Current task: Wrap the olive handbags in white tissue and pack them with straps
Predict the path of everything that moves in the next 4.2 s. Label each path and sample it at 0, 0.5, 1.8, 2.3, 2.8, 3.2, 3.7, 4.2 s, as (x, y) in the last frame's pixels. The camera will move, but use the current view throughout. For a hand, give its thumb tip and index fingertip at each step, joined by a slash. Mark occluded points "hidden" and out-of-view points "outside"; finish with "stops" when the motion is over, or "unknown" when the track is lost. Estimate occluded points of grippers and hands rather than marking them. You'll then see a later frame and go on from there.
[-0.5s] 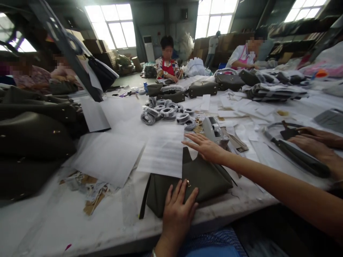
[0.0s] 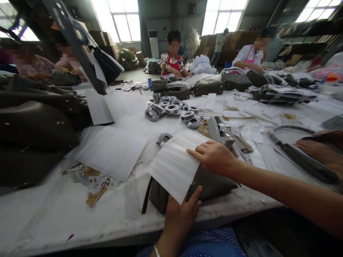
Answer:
white tissue sheet: (178, 163) (182, 179) hidden hidden (183, 177) (194, 173) (189, 173) (186, 174)
right hand: (197, 156)/(188, 150) (206, 192)/(185, 179) unknown

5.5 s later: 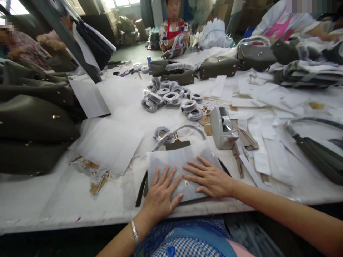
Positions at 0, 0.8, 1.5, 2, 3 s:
white tissue sheet: (183, 174) (182, 168) (183, 175) (183, 176) (189, 181)
left hand: (181, 196)/(182, 177) (167, 165)/(170, 158) (175, 164)/(171, 164) (175, 163)/(168, 166) (185, 196)/(187, 174)
right hand: (196, 195)/(183, 178) (196, 163)/(187, 156) (190, 160)/(194, 162) (189, 160)/(195, 161) (189, 163)/(196, 161)

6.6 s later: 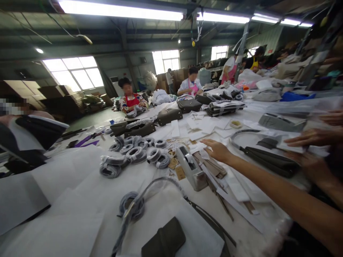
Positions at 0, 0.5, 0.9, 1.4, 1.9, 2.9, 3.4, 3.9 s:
white rectangular foam pad: hidden (203, 125) (177, 139) (182, 255) outside outside stops
right hand: (204, 149)/(199, 143) (193, 136)/(192, 134) (176, 134)/(171, 124) outside/(169, 248) outside outside/(224, 255) outside outside

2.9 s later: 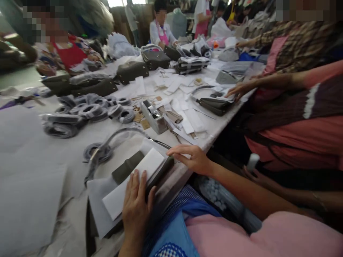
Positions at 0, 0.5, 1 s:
right hand: (173, 156)/(166, 155) (229, 186)/(231, 185) (236, 183)/(236, 187)

